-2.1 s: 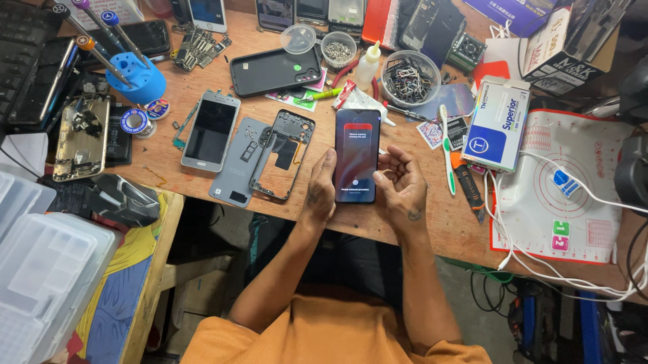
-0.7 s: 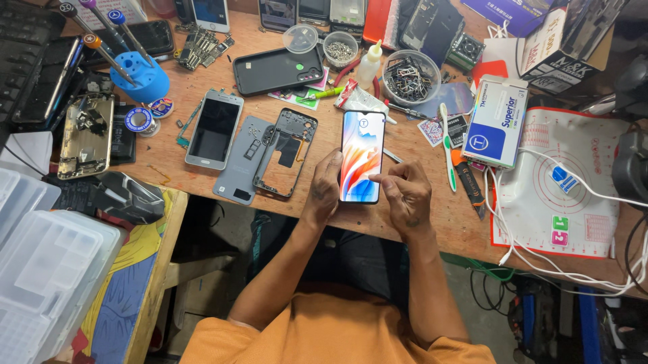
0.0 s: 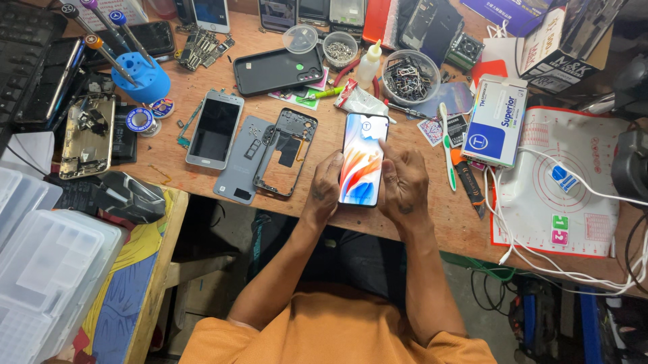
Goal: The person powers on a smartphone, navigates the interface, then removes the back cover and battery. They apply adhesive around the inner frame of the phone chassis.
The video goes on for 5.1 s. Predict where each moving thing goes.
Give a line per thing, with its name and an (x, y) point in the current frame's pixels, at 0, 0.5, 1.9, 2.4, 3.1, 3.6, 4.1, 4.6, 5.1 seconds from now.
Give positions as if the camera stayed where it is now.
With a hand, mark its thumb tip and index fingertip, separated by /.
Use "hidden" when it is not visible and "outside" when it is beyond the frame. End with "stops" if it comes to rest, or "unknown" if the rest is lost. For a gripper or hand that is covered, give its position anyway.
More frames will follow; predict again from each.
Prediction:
left hand: (338, 157)/(355, 167) (334, 154)/(355, 160) (342, 157)/(347, 149) (334, 153)/(355, 156) (335, 152)/(358, 155) (341, 160)/(350, 153) (346, 160)/(353, 155) (330, 152)/(354, 156) (343, 161)/(339, 147)
right hand: (386, 160)/(381, 142) (396, 169)/(388, 156) (363, 183)/(355, 171) (366, 182)/(362, 174) (363, 175)/(374, 149) (348, 170)/(359, 136) (344, 159)/(356, 125) (359, 179)/(365, 160) (345, 208)/(350, 190)

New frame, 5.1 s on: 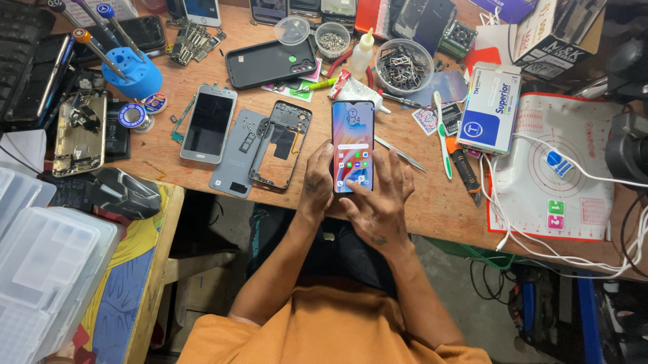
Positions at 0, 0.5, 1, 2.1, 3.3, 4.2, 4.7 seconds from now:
left hand: (338, 155)/(333, 141) (323, 147)/(345, 152) (325, 150)/(347, 150) (336, 157)/(334, 142) (335, 163)/(329, 144) (325, 147)/(348, 150) (333, 159)/(330, 143)
right hand: (341, 202)/(345, 184) (362, 194)/(363, 185) (344, 193)/(351, 176) (349, 158)/(347, 140) (339, 194)/(335, 183) (357, 159)/(368, 129) (338, 169)/(346, 145)

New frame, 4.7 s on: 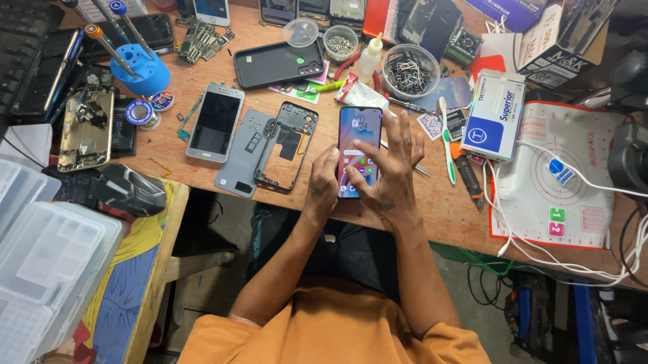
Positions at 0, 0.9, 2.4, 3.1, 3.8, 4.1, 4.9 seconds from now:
smartphone chassis: (359, 153) (359, 153) (374, 145) (356, 159) (358, 163) (361, 165) (347, 158)
phone display panel with green backing: (359, 153) (359, 153) (374, 145) hidden hidden hidden hidden
left hand: (339, 161)/(337, 145) (339, 158)/(339, 147) (352, 148)/(352, 136) (329, 150)/(370, 156) (333, 155)/(372, 157) (336, 155)/(375, 161) (321, 153)/(357, 151)
right hand: (346, 171)/(354, 148) (354, 181)/(371, 148) (388, 165)/(383, 153) (381, 157)/(386, 156) (380, 148)/(381, 146) (387, 145)/(385, 147) (368, 168)/(372, 173)

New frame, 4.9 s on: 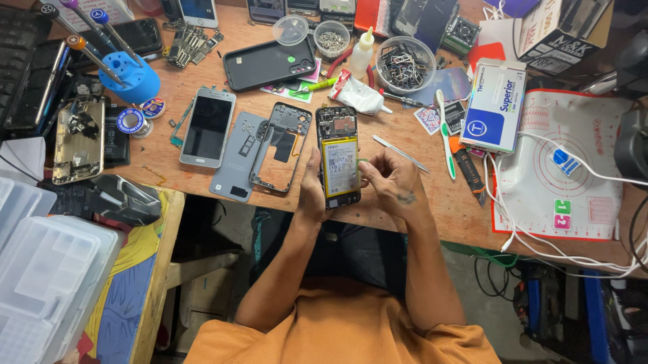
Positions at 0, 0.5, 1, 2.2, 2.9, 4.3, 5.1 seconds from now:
smartphone chassis: (339, 156) (338, 157) (336, 152) (347, 161) (350, 166) (344, 142) (375, 130)
yellow-edged phone battery: (341, 167) (340, 169) (345, 170) (395, 145) stops
left hand: (312, 151)/(350, 147) (313, 150)/(353, 151) (310, 149)/(344, 148) (319, 153)/(363, 157) (327, 158)/(362, 163) (329, 146)/(354, 144) (328, 139)/(352, 149)
right hand: (360, 165)/(365, 170) (362, 169)/(364, 173) (364, 176)/(373, 161) (431, 144)/(408, 171) (390, 146)/(382, 184) (345, 197)/(349, 167) (362, 186)/(383, 152)

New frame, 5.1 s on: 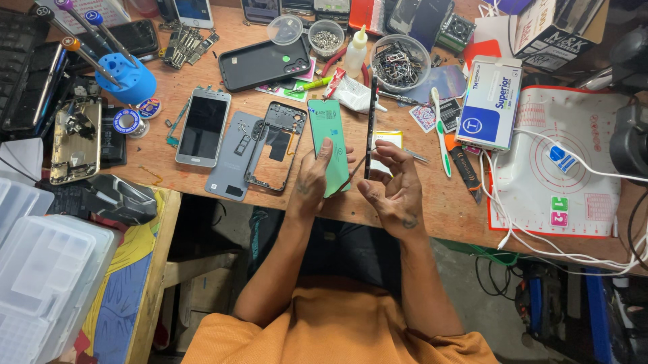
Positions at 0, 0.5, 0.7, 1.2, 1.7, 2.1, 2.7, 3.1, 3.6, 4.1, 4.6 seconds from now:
smartphone chassis: (371, 128) (394, 125) (403, 129) (409, 119) (408, 128) (388, 136) (394, 142) (393, 144) (391, 144) (305, 132) (251, 128)
phone display panel with green backing: (330, 146) (336, 153) (329, 149) (327, 144) (333, 142) (332, 142) (331, 143) (331, 145) (324, 140) (200, 135) (190, 138)
left hand: (324, 139)/(349, 148) (323, 138)/(347, 148) (341, 151)/(343, 148) (329, 147)/(323, 123) (342, 147)/(322, 123) (344, 156)/(311, 122) (351, 164)/(311, 119) (341, 149)/(308, 120) (310, 139)/(307, 124) (183, 140)/(170, 125) (169, 138)/(160, 126)
right hand: (358, 185)/(379, 151) (387, 181)/(400, 143) (403, 176)/(409, 143) (403, 158)/(413, 130) (420, 166)/(414, 140) (415, 167)/(402, 140) (422, 171)/(409, 148) (421, 173)/(406, 151) (420, 176)/(407, 148) (339, 159)/(324, 143) (285, 152)/(269, 133)

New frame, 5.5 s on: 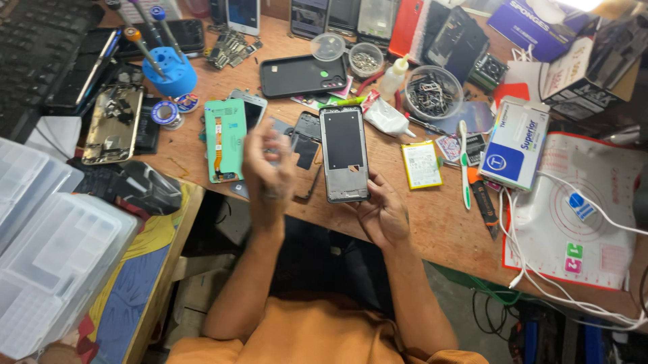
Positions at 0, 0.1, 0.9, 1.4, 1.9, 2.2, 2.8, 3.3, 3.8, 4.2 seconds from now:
smartphone chassis: (344, 154) (354, 159) (384, 173) (388, 175) (388, 175) (383, 175) (381, 180) (373, 188) (368, 197) (377, 201)
left hand: (283, 141)/(270, 123) (323, 145)/(311, 130) (361, 128)/(361, 138) (361, 129)/(365, 132) (363, 131)/(361, 136) (360, 136)/(355, 138) (363, 160)/(355, 133) (346, 190)/(337, 174) (336, 204)/(334, 194) (343, 203)/(334, 185)
right hand: (373, 181)/(358, 167) (384, 186)/(368, 173) (403, 208)/(393, 185) (412, 207)/(398, 189) (402, 207)/(390, 187) (397, 211)/(386, 191) (404, 211)/(396, 182) (365, 219)/(391, 176) (373, 236)/(386, 182) (400, 139)/(409, 125)

